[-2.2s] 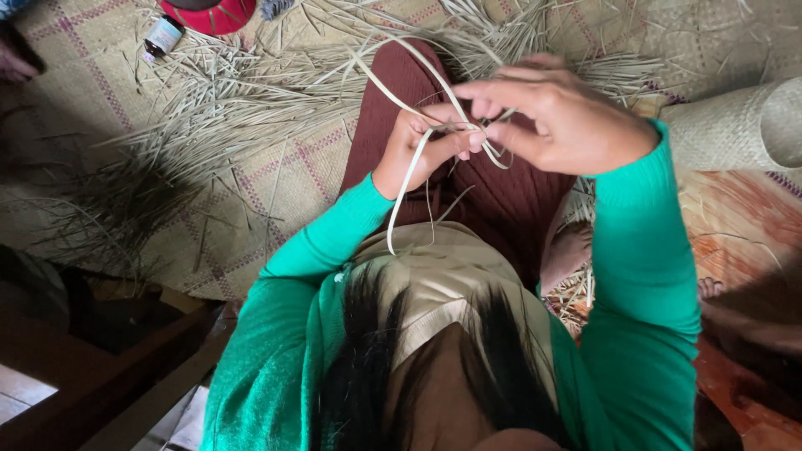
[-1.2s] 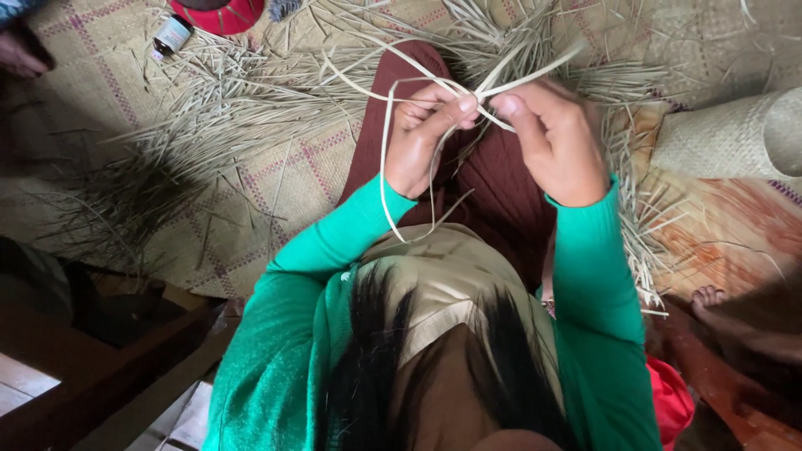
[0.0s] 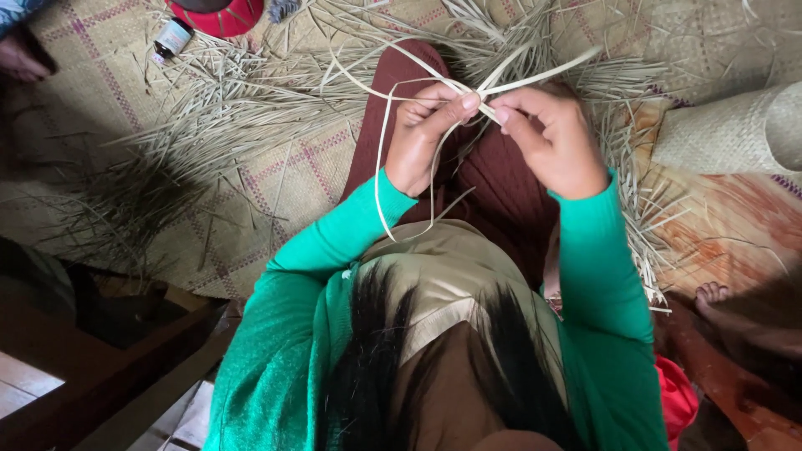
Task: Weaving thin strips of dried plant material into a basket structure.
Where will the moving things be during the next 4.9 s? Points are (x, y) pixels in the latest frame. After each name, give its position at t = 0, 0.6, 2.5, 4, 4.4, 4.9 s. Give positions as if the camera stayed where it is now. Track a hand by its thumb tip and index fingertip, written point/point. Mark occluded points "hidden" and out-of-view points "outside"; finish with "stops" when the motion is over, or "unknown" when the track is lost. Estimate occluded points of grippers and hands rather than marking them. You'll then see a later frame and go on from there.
interwoven bunch of dried strips: (479, 98) (480, 82) (384, 81) (414, 58) (503, 71) (530, 69)
single dried plant strip: hidden hidden hidden hidden (540, 95) (567, 89)
left hand: (469, 103)/(473, 106) (468, 88)/(474, 88) (380, 88)/(380, 80) (415, 69)/(412, 53) (492, 84)/(493, 85) (523, 76)/(526, 72)
right hand: (507, 116)/(496, 107) (504, 98)/(518, 91) (599, 62)/(588, 56) outside (525, 113)/(528, 105) (550, 104)/(556, 93)

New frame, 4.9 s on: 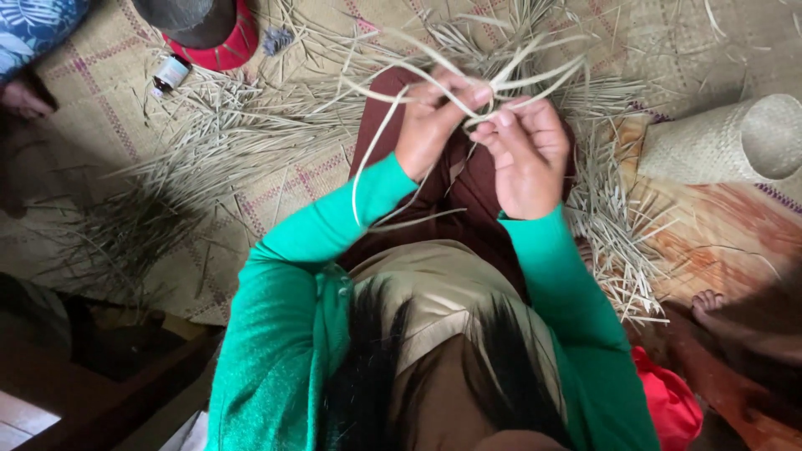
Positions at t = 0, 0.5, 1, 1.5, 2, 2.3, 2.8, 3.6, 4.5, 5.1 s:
interwoven bunch of dried strips: (487, 89) outside outside (521, 62) (515, 75) (513, 76) (511, 79) (519, 93) (521, 100) (518, 105)
single dried plant strip: (520, 106) (552, 76) (602, 54) (559, 78) (556, 96) (553, 101) (542, 81) hidden hidden hidden
left hand: (481, 96)/(485, 92) (512, 6)/(517, 10) (484, 8)/outside (510, 72)/(518, 61) (505, 83)/(510, 80) (500, 87)/(508, 78) (506, 83)/(506, 87) (508, 105)/(512, 97) (509, 107)/(516, 107) (506, 115)/(514, 107)
right hand: (505, 120)/(510, 111) (527, 92)/(530, 80) (590, 68)/(596, 65) (537, 97)/(540, 90) (529, 89)/(538, 87) (523, 90)/(534, 90) (533, 89)/(528, 87) (552, 92)/(551, 90) (534, 115)/(540, 116) (533, 114)/(533, 117)

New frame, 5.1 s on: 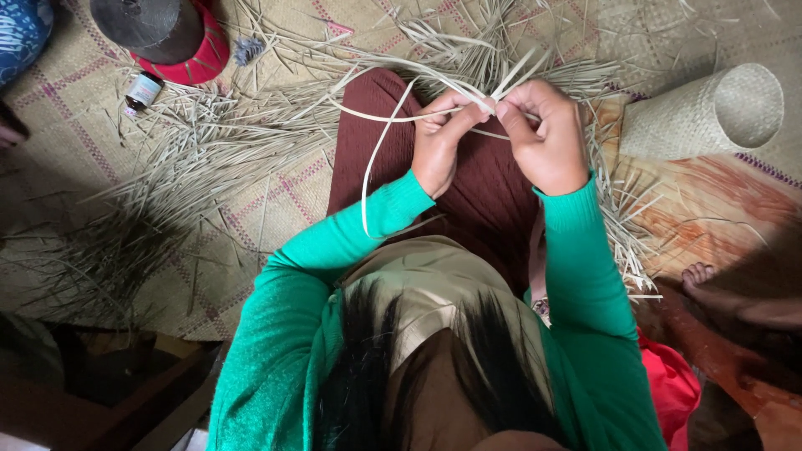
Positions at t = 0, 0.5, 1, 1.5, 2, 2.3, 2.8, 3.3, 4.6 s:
interwoven bunch of dried strips: (490, 103) (490, 106) (488, 99) (484, 98) (472, 87) (481, 98) (505, 121) (497, 123) (504, 133)
single dried plant strip: hidden hidden hidden (418, 102) (432, 165) hidden hidden hidden hidden
left hand: (479, 114)/(487, 105) (483, 114)/(490, 106) (481, 108)/(485, 102) (471, 124)/(472, 108) (465, 95)/(468, 101) (480, 101)/(480, 114) (512, 121)/(506, 131) (502, 122)/(498, 134) (498, 138)/(498, 140)
right hand: (506, 111)/(506, 114) (503, 111)/(505, 109) (503, 101)/(503, 94) (449, 132)/(451, 121) (506, 194)/(506, 186) (608, 246)/(651, 240) (539, 147)/(543, 144) (500, 138)/(499, 144) (537, 125)/(535, 127)

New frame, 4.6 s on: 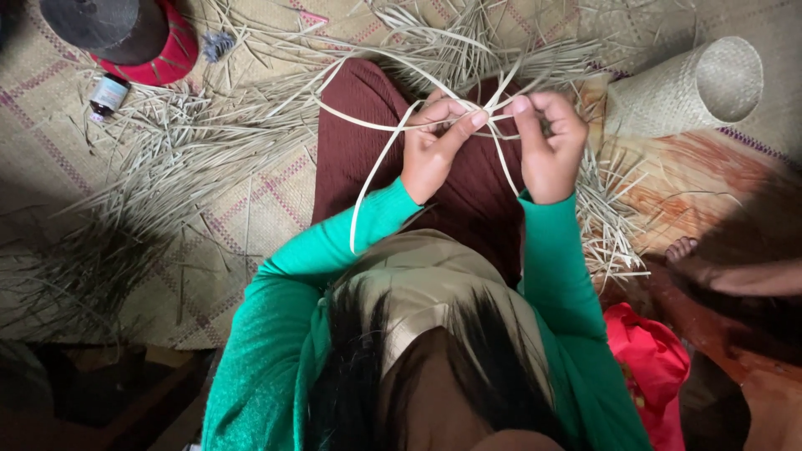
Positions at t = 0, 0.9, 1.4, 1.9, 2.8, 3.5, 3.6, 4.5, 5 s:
right hand: (519, 106)/(517, 107) (521, 104)/(509, 91) (506, 111)/(507, 104) (506, 108)/(514, 102) (519, 108)/(516, 109) (487, 118)/(491, 119) (488, 120)/(490, 120) (489, 124)/(497, 125) (506, 122)/(513, 114)

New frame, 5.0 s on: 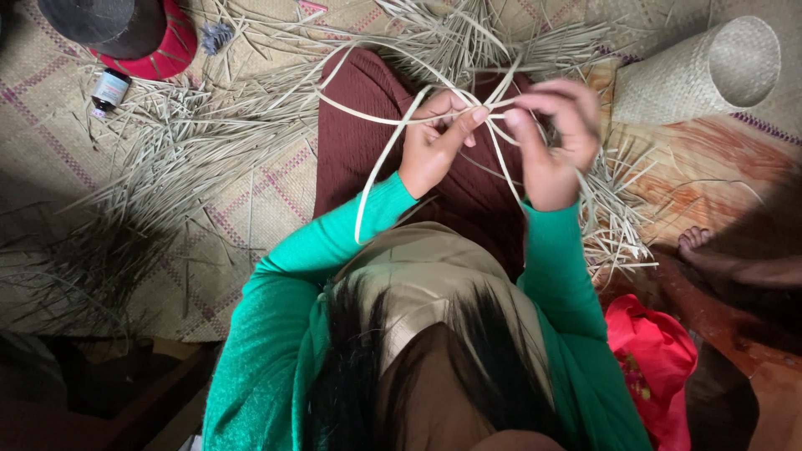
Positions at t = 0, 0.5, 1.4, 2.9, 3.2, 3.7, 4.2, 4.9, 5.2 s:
right hand: (509, 115)/(517, 106) (584, 112)/(556, 123) (514, 97)/(505, 99) (499, 110)/(498, 102) (484, 112)/(485, 112) (482, 104)/(480, 108) (494, 114)/(491, 112) (490, 138)/(502, 144) (500, 130)/(503, 131)

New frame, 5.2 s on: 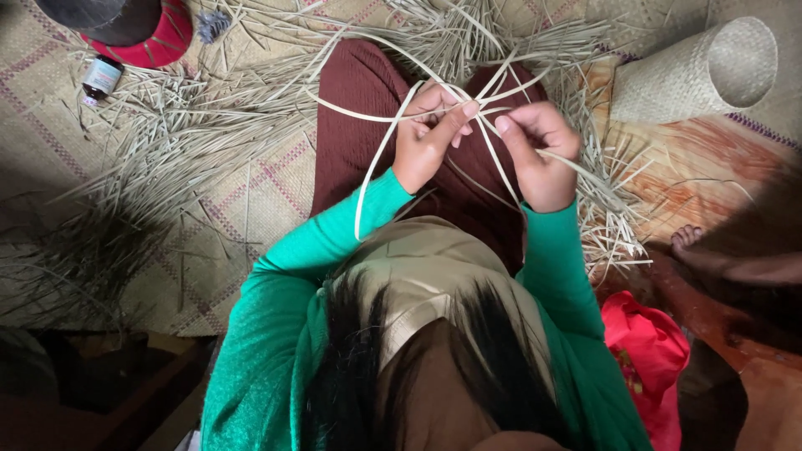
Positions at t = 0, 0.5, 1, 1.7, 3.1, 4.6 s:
left hand: (470, 112)/(466, 116) (473, 115)/(470, 120) (468, 101)/(471, 105) (479, 110)/(479, 114) (479, 124)/(471, 134) (474, 123)/(463, 133)
right hand: (504, 126)/(507, 127) (493, 128)/(496, 125) (481, 116)/(480, 120) (491, 113)/(490, 122) (536, 93)/(537, 92) (508, 108)/(510, 105)

